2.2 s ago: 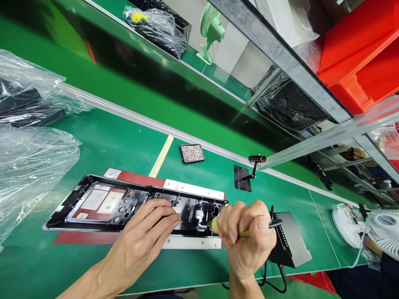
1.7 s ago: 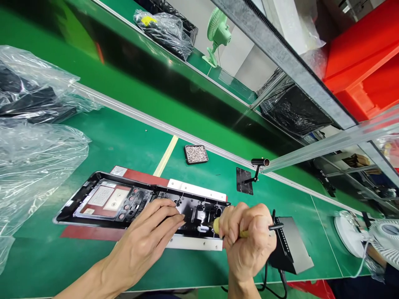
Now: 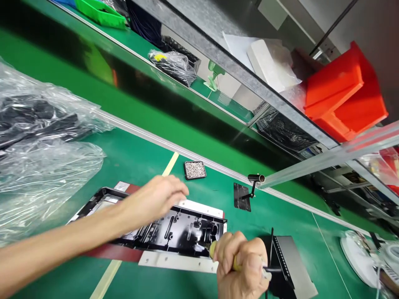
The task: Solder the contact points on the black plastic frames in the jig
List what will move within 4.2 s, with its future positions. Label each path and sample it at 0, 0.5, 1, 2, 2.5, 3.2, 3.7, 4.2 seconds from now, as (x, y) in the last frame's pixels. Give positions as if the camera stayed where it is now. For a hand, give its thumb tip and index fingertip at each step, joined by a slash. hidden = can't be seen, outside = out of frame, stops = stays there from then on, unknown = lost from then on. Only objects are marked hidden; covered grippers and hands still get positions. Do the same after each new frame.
left hand: (184, 191)/(184, 196) (202, 220)/(197, 229) (196, 221)/(201, 228) (191, 167)/(190, 172) (194, 171)/(189, 177) (185, 203)/(182, 209) (169, 233)/(171, 238) (168, 235)/(168, 239)
right hand: (256, 250)/(240, 266) (264, 255)/(246, 268) (264, 254)/(248, 270) unknown

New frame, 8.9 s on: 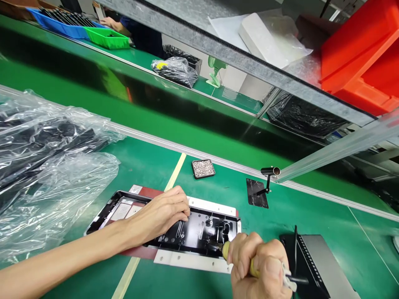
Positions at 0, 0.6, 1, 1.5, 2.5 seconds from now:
yellow-handled soldering iron: (251, 263) (250, 262) (248, 262) (245, 258) (234, 248)
left hand: (188, 213)/(188, 220) (180, 216)/(189, 219) (172, 213)/(190, 217) (171, 219)/(187, 217) (201, 265)/(198, 236)
right hand: (271, 253)/(256, 272) (273, 255)/(258, 273) (271, 256)/(258, 274) (262, 241)/(251, 265) (248, 222)/(237, 246)

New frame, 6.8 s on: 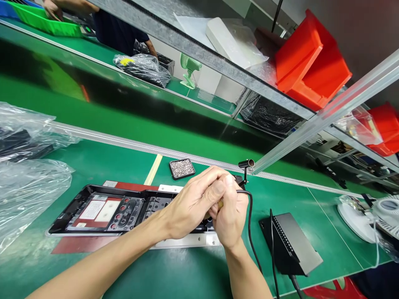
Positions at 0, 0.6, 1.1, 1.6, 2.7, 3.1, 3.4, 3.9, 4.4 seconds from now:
yellow-handled soldering iron: (222, 203) (224, 194) (222, 199) (220, 197) (217, 197) stops
left hand: (225, 183)/(236, 185) (236, 191)/(237, 191) (236, 195)/(243, 193) (237, 193)/(241, 195) (234, 193)/(238, 193) stops
right hand: (224, 175)/(219, 202) (256, 192)/(215, 207) (244, 186)/(216, 197) (238, 181)/(216, 195) (232, 180)/(217, 197) stops

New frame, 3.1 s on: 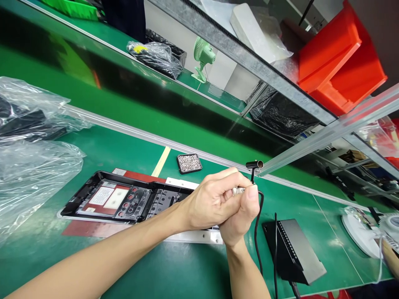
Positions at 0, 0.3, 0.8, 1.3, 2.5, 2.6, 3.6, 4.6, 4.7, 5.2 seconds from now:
yellow-handled soldering iron: (229, 198) (230, 198) (229, 198) (230, 197) (228, 197) (228, 197) (228, 197) (222, 204) stops
left hand: (250, 197)/(254, 195) (249, 198)/(254, 196) (249, 197)/(253, 195) (249, 197)/(253, 194) (247, 196)/(253, 194) (247, 197)/(253, 194) (249, 198)/(252, 195) (167, 193)/(159, 198) (167, 194)/(159, 198) (170, 197)/(153, 201)
right hand: (246, 183)/(227, 199) (248, 184)/(230, 198) (248, 183)/(229, 197) (247, 183)/(229, 196) (245, 182)/(229, 199) (246, 182)/(230, 199) (246, 184)/(225, 200) (249, 175)/(231, 206) stops

